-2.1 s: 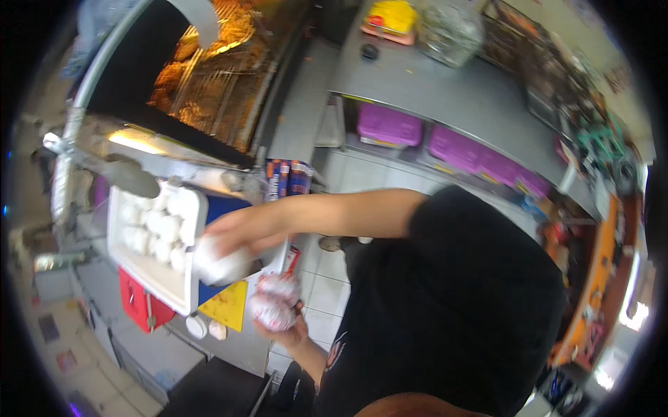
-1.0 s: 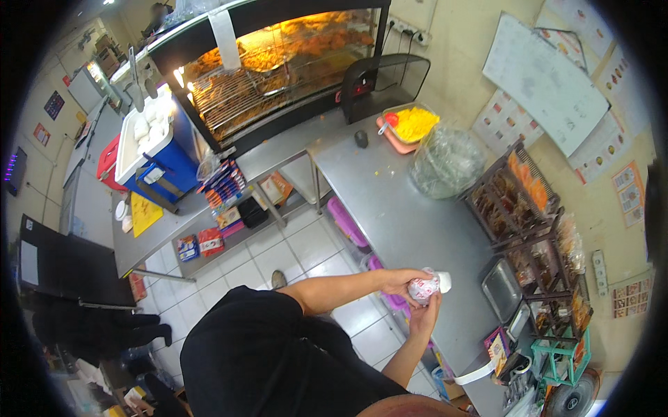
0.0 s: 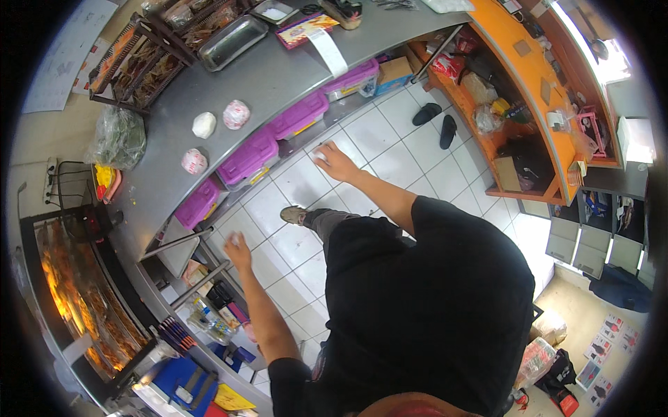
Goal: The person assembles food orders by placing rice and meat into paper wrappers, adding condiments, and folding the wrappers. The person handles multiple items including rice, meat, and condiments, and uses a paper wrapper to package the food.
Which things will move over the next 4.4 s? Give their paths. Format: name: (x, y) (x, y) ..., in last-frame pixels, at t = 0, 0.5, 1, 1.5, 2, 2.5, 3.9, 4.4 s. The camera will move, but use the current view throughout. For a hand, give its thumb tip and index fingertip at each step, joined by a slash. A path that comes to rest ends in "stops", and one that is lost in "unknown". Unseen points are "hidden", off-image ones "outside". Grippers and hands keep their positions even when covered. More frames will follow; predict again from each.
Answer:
left hand: (239, 232)/(233, 234) (356, 304)/(356, 308) (352, 238)/(345, 246) (387, 81)/(385, 69) (400, 94)/(400, 94) (384, 91)/(376, 72) (383, 85)/(381, 76) (364, 68)/(367, 62)
right hand: (315, 162)/(315, 152) (445, 185)/(451, 194) (423, 167)/(420, 170) (453, 171)/(453, 169) (398, 91)/(398, 98) (401, 102)/(397, 106) stops

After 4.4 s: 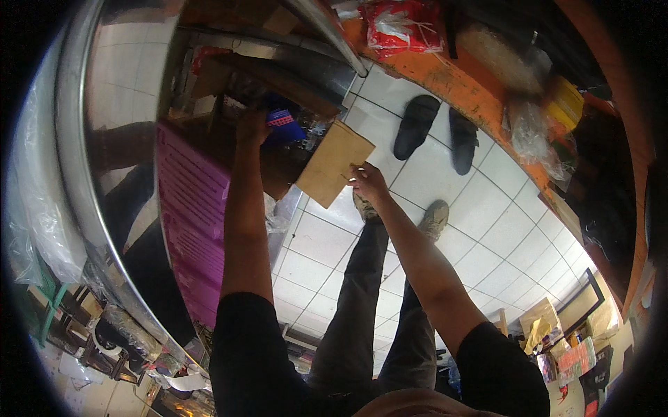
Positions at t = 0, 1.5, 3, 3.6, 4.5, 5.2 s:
blue and pink paper food box: hidden outside (193, 399) (181, 378) (171, 376) (175, 394)
blue and pink paper food box: hidden (225, 389) (162, 340) stops
blue and pink paper food box: (284, 125) (261, 415) (202, 385) (202, 360) (106, 337) (96, 299)
left hand: (268, 124)/(265, 109) outside (204, 393)/(200, 385) (204, 370)/(204, 366) (199, 369)/(174, 363) (193, 396)/(186, 384)
right hand: (349, 166)/(350, 166) (237, 384)/(239, 376) (207, 393)/(190, 385) (187, 373)/(186, 362) (116, 349)/(103, 345) (176, 383)/(176, 361)

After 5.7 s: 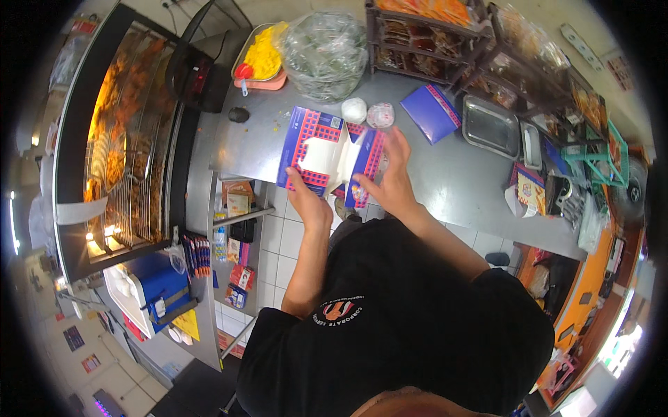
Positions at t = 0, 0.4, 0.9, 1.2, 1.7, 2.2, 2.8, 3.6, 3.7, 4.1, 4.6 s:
rice ball in pink-printed wrapper: (374, 160) (374, 160) (373, 160) (419, 190) (455, 180) (463, 178) (473, 180) stops
blue and pink paper food box: (332, 158) (317, 200) (299, 183) (354, 152) (461, 180) (477, 180) (485, 182) stops
blue and pink paper food box: (431, 113) (431, 113) (431, 113) (431, 113) (431, 113) (431, 113) (426, 112) (367, 149) (361, 160) (346, 176) (328, 189)
left hand: (291, 167)/(306, 156) (312, 201)/(303, 198) (296, 205)/(279, 192) (341, 171)/(322, 155) (429, 174)/(423, 156) (455, 168)/(450, 157) (427, 142)/(426, 115) (388, 190)/(372, 160) (384, 198)/(368, 168) (339, 176)/(324, 168) (313, 195)/(305, 192)
right hand: (360, 173)/(374, 140) (340, 237)/(336, 230) (372, 175)/(378, 148) (415, 192)/(419, 176) (451, 175)/(456, 171) (454, 175)/(462, 178) (441, 198)/(440, 185) (387, 153)/(385, 149) (381, 152)/(379, 149) (366, 162)/(362, 159) (378, 140)/(379, 114)

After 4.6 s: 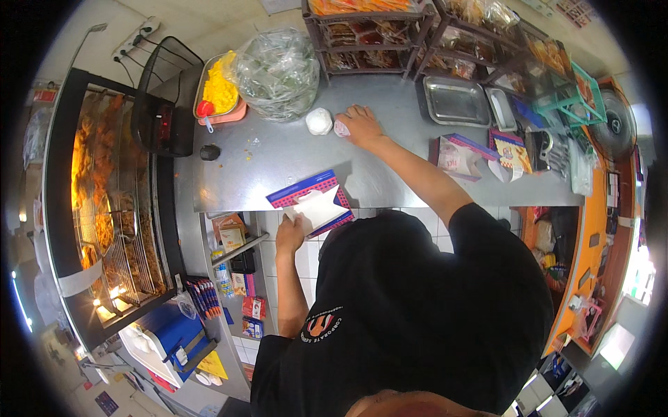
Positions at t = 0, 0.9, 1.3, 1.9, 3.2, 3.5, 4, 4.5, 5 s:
rice ball in pink-printed wrapper: (451, 158) (451, 158) (443, 158) (441, 145) stops
rice ball in pink-printed wrapper: (344, 126) (385, 166) (386, 160) (380, 145) (386, 146) stops
blue and pink paper food box: (463, 156) (463, 156) (458, 160) (452, 142) stops
blue and pink paper food box: (311, 205) (403, 163) (400, 159) (390, 142) stops
blue and pink paper food box: (527, 113) (527, 113) (527, 113) (527, 113) (473, 202) (443, 202) (374, 212) (343, 212) (286, 167)
left hand: (299, 215)/(290, 214) (368, 163)/(362, 157) (395, 166)/(362, 149) (375, 152)/(343, 140) (454, 199)/(462, 197) (412, 207)/(421, 200) (356, 242)/(357, 233) (326, 225)/(334, 218) (253, 213)/(257, 199)
right hand: (348, 145)/(342, 119) (377, 171)/(391, 166) (428, 170)/(452, 155) (436, 172)/(441, 160) (467, 244)/(468, 223) (445, 234)/(437, 212) (408, 256)/(393, 259) (342, 249)/(325, 268) (297, 207)/(275, 216)

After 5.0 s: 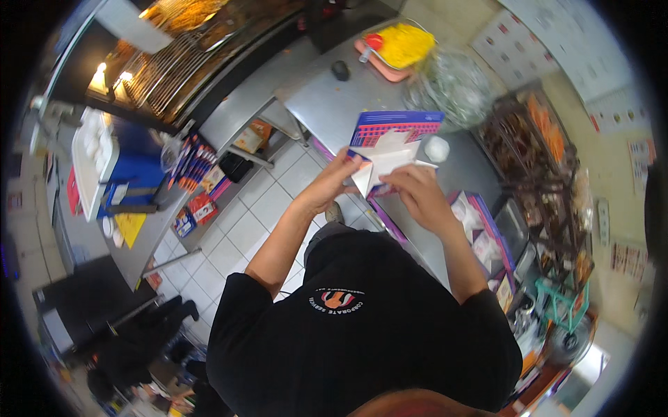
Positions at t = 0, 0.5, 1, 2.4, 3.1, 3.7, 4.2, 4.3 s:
blue and pink paper food box: (391, 151) (429, 174) (418, 202) (416, 223) (435, 205) (395, 193) (388, 179) (387, 179)
left hand: (360, 156)/(358, 148) (398, 184)/(396, 178) (395, 219)/(391, 211) (388, 236)/(387, 238) (398, 219)/(386, 208) (373, 206)/(366, 198) (358, 181)/(357, 174) (359, 180)/(359, 173)
right hand: (401, 193)/(383, 181) (422, 203)/(418, 186) (424, 251)/(420, 248) (404, 268)/(403, 258) (410, 233)/(411, 228) (397, 235)/(392, 219) (440, 160)/(447, 152) (434, 150)/(449, 140)

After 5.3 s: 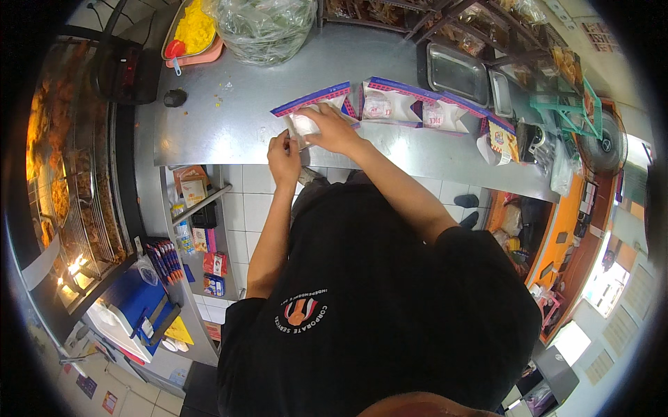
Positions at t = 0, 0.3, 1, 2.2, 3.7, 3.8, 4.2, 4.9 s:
white wrapped rice ball: (305, 123) (309, 126) (307, 124) (288, 97) hidden hidden hidden hidden
blue and pink paper food box: (316, 115) (327, 122) (320, 119) (298, 97) hidden hidden hidden hidden
left hand: (293, 138)/(288, 130) (303, 139)/(294, 137) (295, 138)/(290, 132) (274, 112)/(258, 108) (158, 262)/(154, 264) (156, 267)/(154, 269) (154, 266)/(149, 269) (260, 180)/(242, 155)
right hand: (306, 139)/(299, 113) (316, 136)/(319, 114) (337, 140)/(335, 122) (426, 138)/(436, 128) (199, 254)/(198, 254) (199, 255)/(197, 255) (210, 224)/(209, 224) (246, 136)/(234, 154)

